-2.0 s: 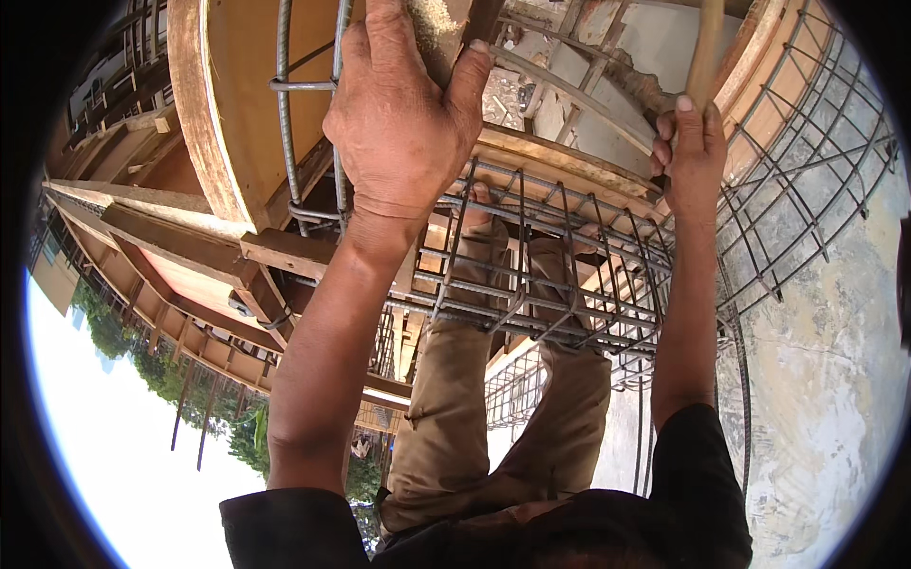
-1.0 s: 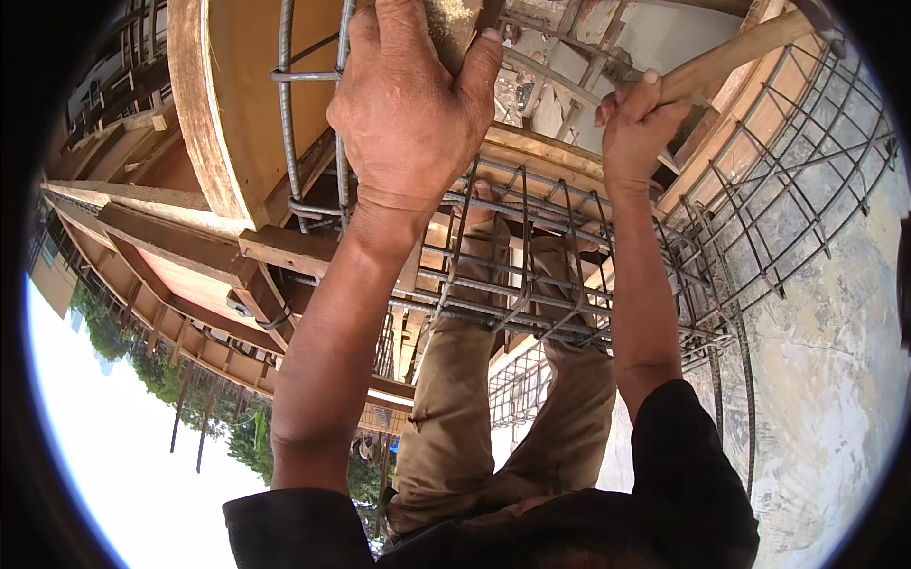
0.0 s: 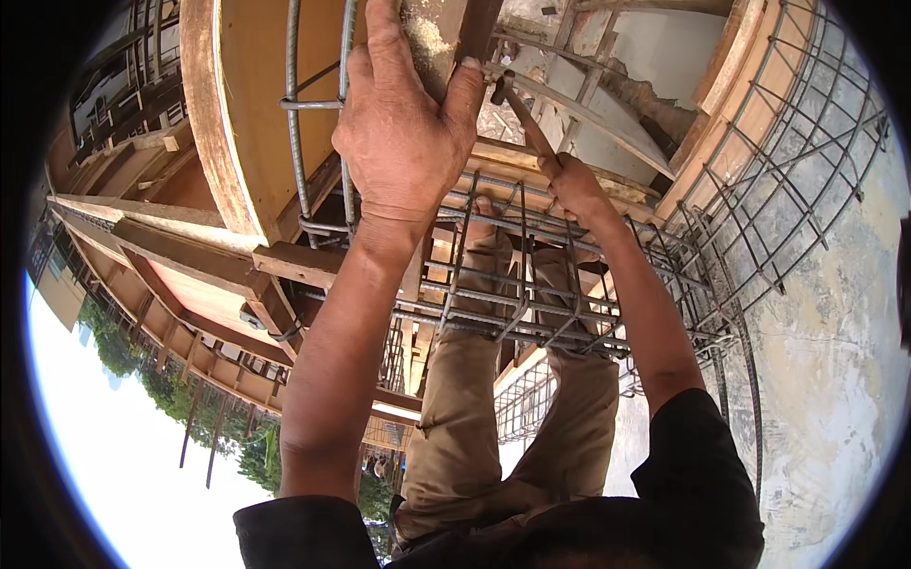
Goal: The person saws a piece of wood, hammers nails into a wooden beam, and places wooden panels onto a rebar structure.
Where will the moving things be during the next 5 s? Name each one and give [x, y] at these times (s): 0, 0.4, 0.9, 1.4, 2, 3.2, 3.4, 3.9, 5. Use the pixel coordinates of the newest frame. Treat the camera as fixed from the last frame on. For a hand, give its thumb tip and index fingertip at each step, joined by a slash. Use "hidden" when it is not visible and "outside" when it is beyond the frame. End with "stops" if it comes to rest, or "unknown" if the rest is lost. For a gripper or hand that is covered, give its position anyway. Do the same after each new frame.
wooden-handled hammer: [532, 131] [551, 176] [790, 225] [789, 197] [778, 191] [771, 194] [769, 193] [774, 200] [774, 201]
left hand: [460, 67]/outside [481, 59]/outside [471, 41]/outside stops
right hand: [542, 156]/[548, 170] [558, 240]/[566, 234] [759, 272]/[770, 271] [762, 237]/[770, 238] [759, 239]/[767, 239] [756, 237]/[763, 239] [755, 239]/[762, 241] [757, 243]/[764, 247] [758, 244]/[765, 248]

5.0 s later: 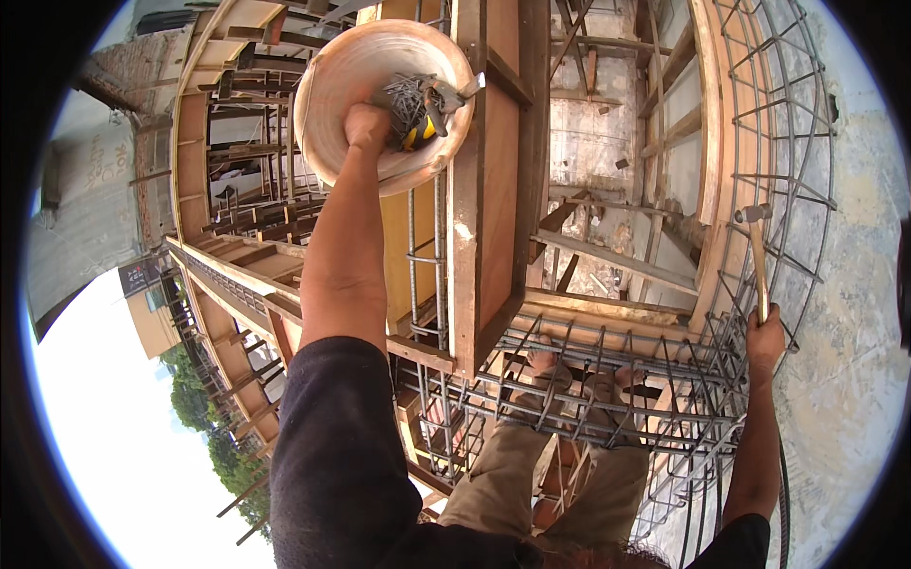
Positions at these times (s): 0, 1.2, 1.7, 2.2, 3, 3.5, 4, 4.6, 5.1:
wooden-handled hammer: [759, 263] [755, 253] [787, 327] [706, 314] [698, 310] [698, 302] [698, 294] [697, 310] [747, 216]
steel nail: hidden [628, 295] [668, 299] [671, 301] [675, 303] [675, 304] [674, 307] [654, 296] hidden
left hand: [379, 125]/[378, 123] [632, 298]/[632, 295] [671, 300]/[671, 296] [675, 301]/[675, 297] [678, 304]/[676, 299] [678, 304]/[676, 300] [679, 306]/[677, 302] [653, 301]/[656, 294] [618, 318]/[623, 304]
right hand: [755, 309]/[766, 311] [751, 303]/[763, 309] [730, 375]/[745, 361] [703, 359]/[710, 353] [697, 349]/[707, 342] [700, 339]/[710, 330] [701, 336]/[711, 325] [697, 349]/[707, 338] [718, 277]/[728, 270]

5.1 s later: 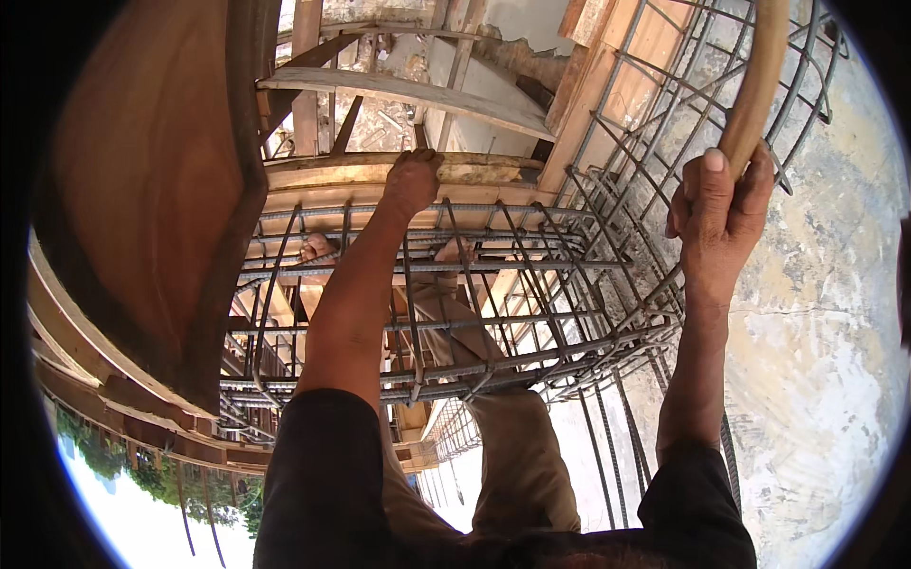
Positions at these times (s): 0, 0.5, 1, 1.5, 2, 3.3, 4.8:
wooden-handled hammer: [759, 78] [800, 93] [844, 162] [820, 193] [636, 149] [767, 168] [577, 181]
right hand: [680, 155]/[681, 141] [701, 139]/[697, 147] [683, 165]/[679, 174] [650, 185]/[658, 188] [614, 227]/[626, 225] [690, 149]/[683, 163] [603, 213]/[606, 212]

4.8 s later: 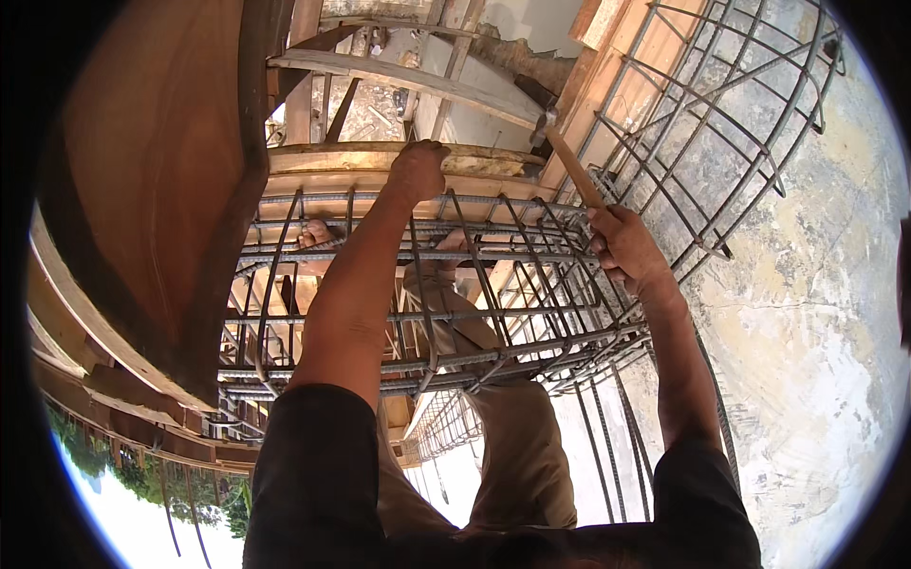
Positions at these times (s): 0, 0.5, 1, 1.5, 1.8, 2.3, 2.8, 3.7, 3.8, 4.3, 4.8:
wooden-handled hammer: [576, 174] [596, 147] [623, 253] [542, 366] [578, 388] [582, 367] [543, 399] [560, 359] [551, 373] [585, 365] outside
wood-framed plywood panel: hidden hidden [104, 451] [104, 451] [104, 451] [104, 451] [104, 451] [99, 422] [104, 426] [146, 532] hidden
small dark tape measure: hidden hidden hidden [133, 433] [133, 433] [126, 391] hidden hidden hidden hidden hidden
left hand: [436, 172]/[444, 148] [427, 177]/[436, 155] [439, 191]/[430, 167] [276, 377]/[247, 322] [217, 451]/[203, 427] [123, 387]/[122, 380] unknown
right hand: [603, 205]/[604, 204] [602, 200]/[604, 217] [603, 339]/[605, 332] [529, 412]/[536, 401] [551, 415]/[556, 408] [567, 399]/[576, 395] [527, 437]/[536, 425] [544, 404]/[547, 392] [543, 413]/[551, 401] [577, 400]/[585, 385] outside

